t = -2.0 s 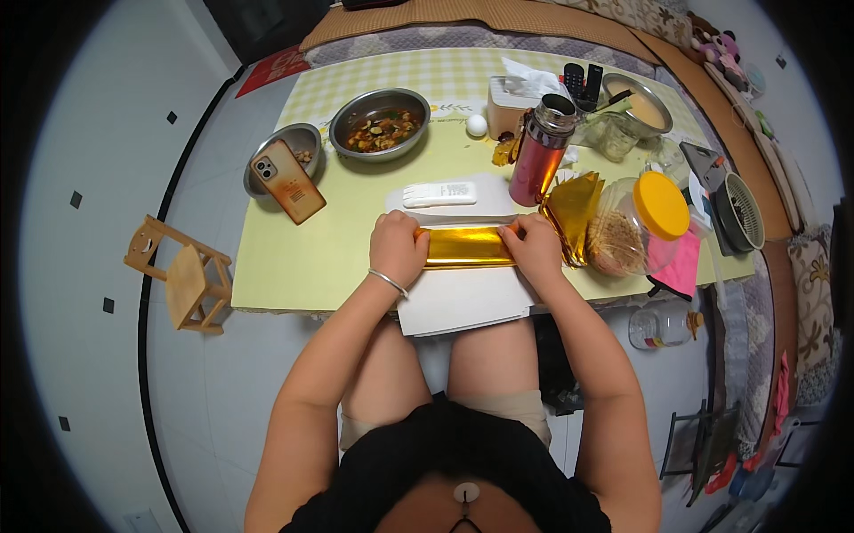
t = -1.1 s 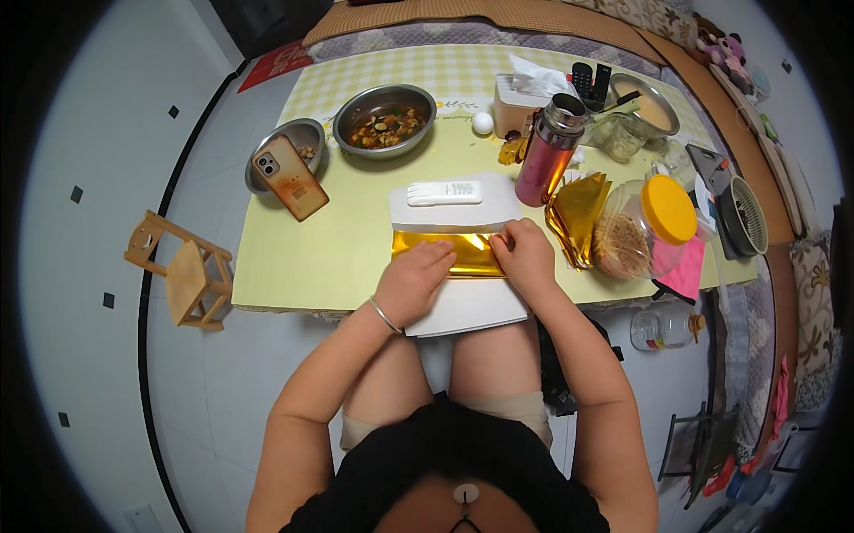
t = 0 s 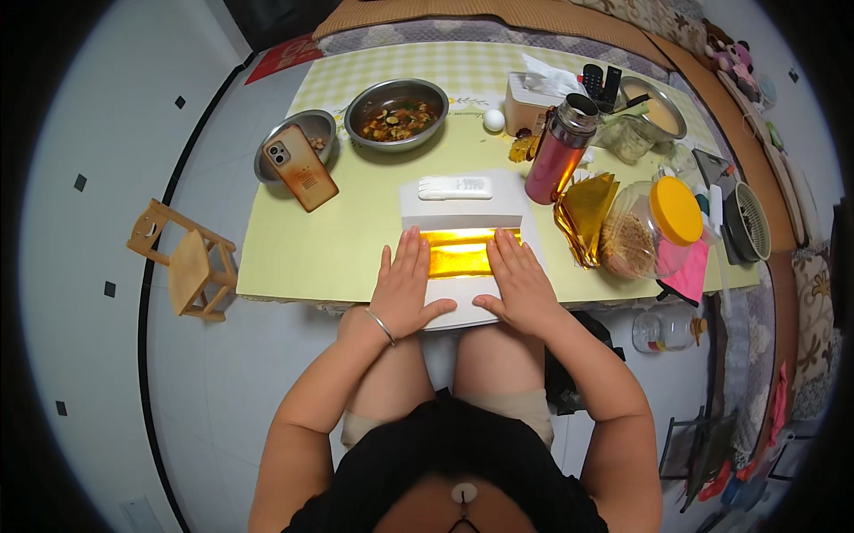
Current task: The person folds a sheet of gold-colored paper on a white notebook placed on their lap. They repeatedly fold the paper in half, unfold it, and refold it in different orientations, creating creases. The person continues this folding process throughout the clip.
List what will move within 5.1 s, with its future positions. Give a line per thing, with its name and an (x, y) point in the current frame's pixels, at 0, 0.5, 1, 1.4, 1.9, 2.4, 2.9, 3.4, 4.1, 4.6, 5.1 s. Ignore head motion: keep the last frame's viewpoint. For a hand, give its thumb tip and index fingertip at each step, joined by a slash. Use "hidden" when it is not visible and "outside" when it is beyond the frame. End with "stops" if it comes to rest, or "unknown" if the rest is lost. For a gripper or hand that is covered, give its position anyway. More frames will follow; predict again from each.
gold foil paper sheet with white back: (462, 249) (468, 249) (456, 246) (457, 249) (453, 247) (448, 258) (459, 269) (454, 269) (453, 268) (450, 270) (474, 268)
left hand: (452, 306)/(420, 239) (472, 301)/(459, 243) (469, 283)/(465, 272) (464, 267)/(454, 273) (464, 267)/(453, 274) (412, 277)/(423, 264) (437, 293)/(440, 285) (437, 270)/(432, 248) (438, 270)/(436, 245) (431, 315)/(453, 285) (451, 263)/(437, 243)
right hand: (475, 299)/(493, 241) (488, 286)/(497, 241) (485, 280)/(488, 273) (495, 256)/(501, 233) (463, 310)/(474, 254) (466, 329)/(451, 279) (467, 297)/(478, 284) (469, 284)/(479, 288) (469, 281)/(458, 259) (468, 288)/(459, 260) (497, 237)/(478, 206)

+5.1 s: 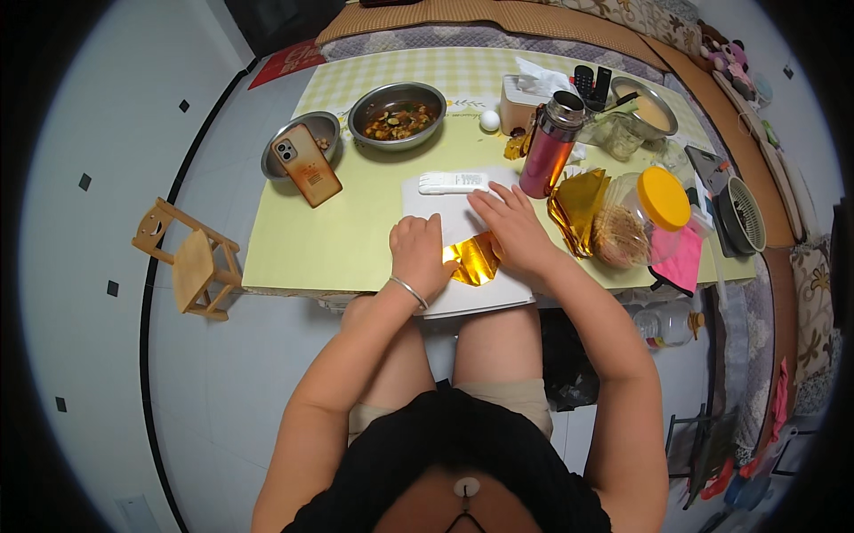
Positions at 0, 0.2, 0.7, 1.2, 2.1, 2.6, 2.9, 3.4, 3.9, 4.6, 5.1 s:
gold foil paper sheet with white back: (471, 257) (472, 258) (470, 258) (469, 279) (461, 259) (507, 233) (566, 209) (578, 199) stops
gold foil paper sheet with white back: hidden hidden hidden hidden hidden hidden hidden hidden (474, 264) (460, 235) (459, 229)
left hand: (450, 255)/(436, 235) (452, 264)/(444, 243) (448, 295)/(439, 257) (426, 287)/(424, 274) (410, 270)/(411, 268) (456, 261)/(452, 262) (535, 247)/(533, 249) (571, 229)/(563, 237) (449, 315)/(446, 291) (417, 255)/(410, 244) (416, 244)/(401, 226)
right hand: (494, 230)/(475, 199) (493, 239)/(463, 212) (498, 269)/(491, 226) (515, 284)/(511, 270) (511, 270)/(506, 270) (576, 252)/(564, 244) (605, 280)/(597, 273) (583, 288)/(578, 280) (504, 307)/(501, 285) (507, 238)/(511, 238) (505, 227)/(519, 238)

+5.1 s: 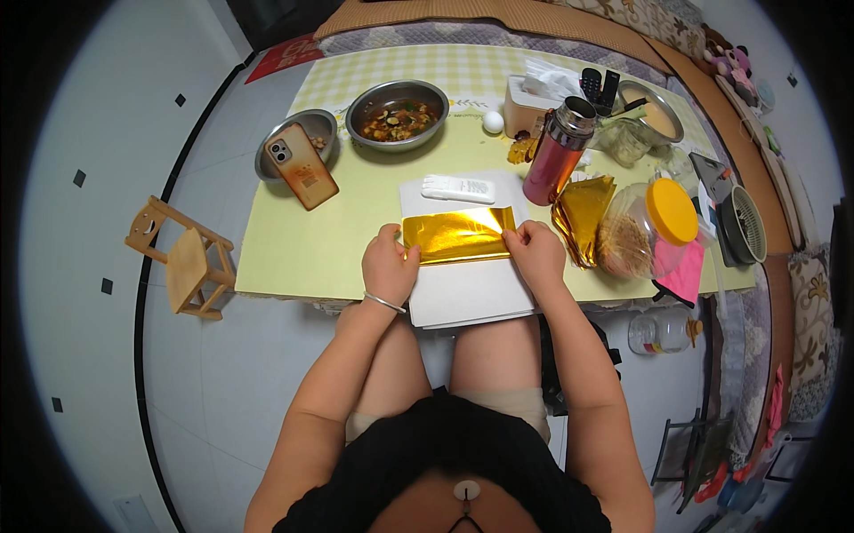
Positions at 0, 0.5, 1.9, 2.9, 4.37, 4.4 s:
left hand: (414, 250)/(399, 230) (415, 253)/(407, 233) (416, 244)/(408, 226) (412, 260)/(398, 263) (483, 304)/(473, 242) (491, 309)/(479, 245)
right hand: (507, 234)/(521, 245) (506, 237)/(521, 247) (507, 231)/(512, 213) (510, 247)/(517, 258) (502, 273)/(502, 242) (503, 273)/(503, 243)

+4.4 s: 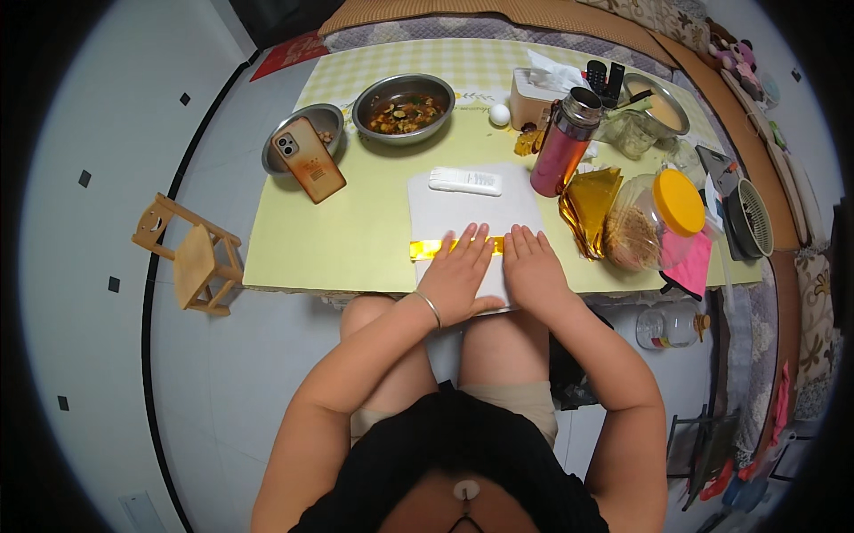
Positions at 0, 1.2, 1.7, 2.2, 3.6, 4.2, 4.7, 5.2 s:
gold foil paper sheet with white back: (470, 231) (473, 232) (475, 230) (472, 228) (484, 246) (473, 251) (472, 254) (470, 246)
left hand: (497, 302)/(485, 238) (469, 262)/(461, 248) (466, 255)/(462, 251) (450, 253)/(450, 243) (468, 289)/(470, 257) (439, 277)/(436, 274) (428, 294)/(424, 292) (426, 246)/(420, 242)
right hand: (509, 266)/(509, 236) (508, 262)/(497, 242) (501, 252)/(502, 248) (495, 244)/(494, 240) (503, 291)/(504, 282) (508, 269)/(507, 266) (524, 290)/(509, 268) (511, 241)/(522, 242)

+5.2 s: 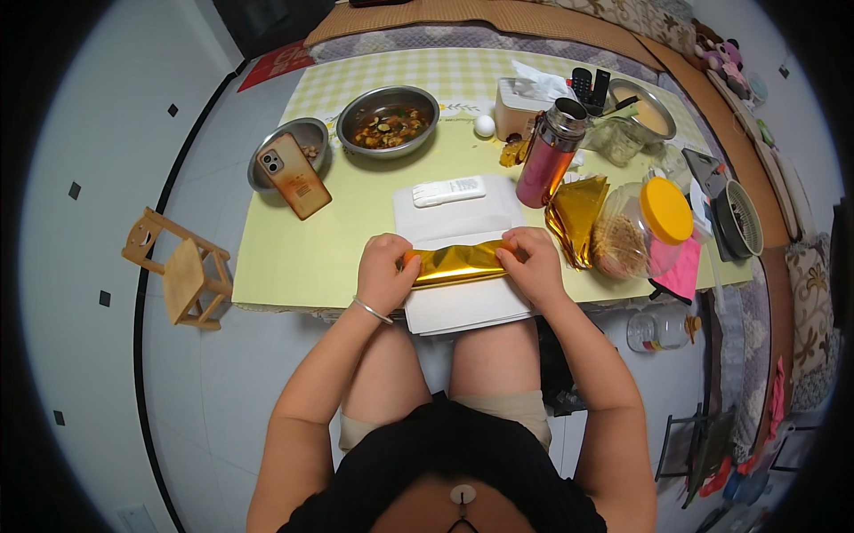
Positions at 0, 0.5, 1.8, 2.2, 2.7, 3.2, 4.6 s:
left hand: (415, 259)/(408, 255) (461, 301)/(460, 262) (434, 328)/(425, 266) (463, 290)/(459, 280) (470, 261)/(461, 269) (470, 261)/(460, 270) (435, 281)/(433, 266)
right hand: (500, 253)/(510, 254) (496, 246)/(510, 250) (489, 297)/(494, 251) (498, 281)/(495, 270) (487, 293)/(484, 256) (469, 309)/(478, 252) (454, 288)/(466, 288)

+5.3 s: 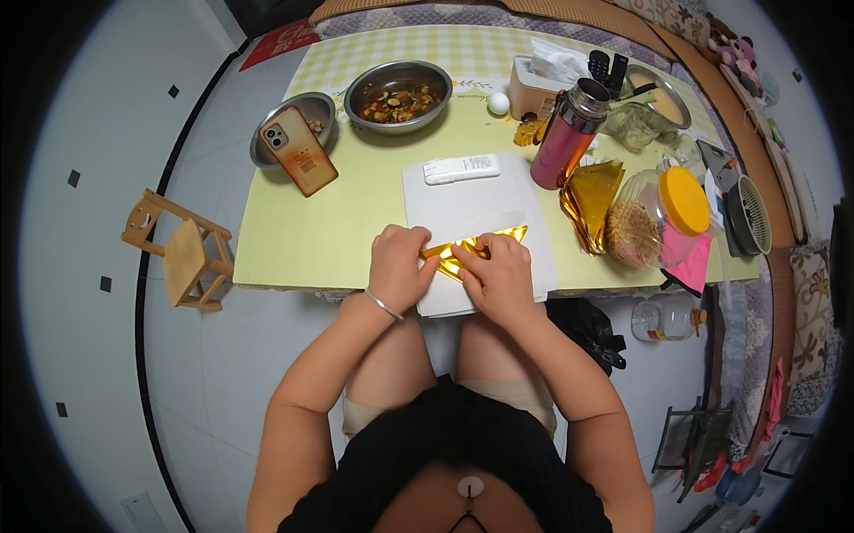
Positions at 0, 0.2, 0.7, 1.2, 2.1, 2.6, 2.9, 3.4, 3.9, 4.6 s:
gold foil paper sheet with white back: (459, 249) (459, 250) (460, 255) (473, 256) (485, 252) (484, 250) (486, 250) (483, 254) (472, 256) (470, 260)
left hand: (435, 259)/(429, 237) (443, 280)/(448, 261) (442, 293)/(454, 262) (462, 277)/(454, 246) (463, 274)/(477, 242) (467, 279)/(493, 249) (465, 281)/(491, 252) (463, 273)/(478, 233) (454, 255)/(443, 229) (441, 298)/(433, 257)
right hand: (465, 273)/(457, 249) (466, 273)/(457, 249) (473, 273)/(467, 238) (500, 262)/(496, 237) (520, 280)/(524, 243) (503, 292)/(506, 243) (505, 296)/(506, 245) (506, 266)/(504, 242) (497, 241)/(481, 219) (507, 280)/(508, 231)

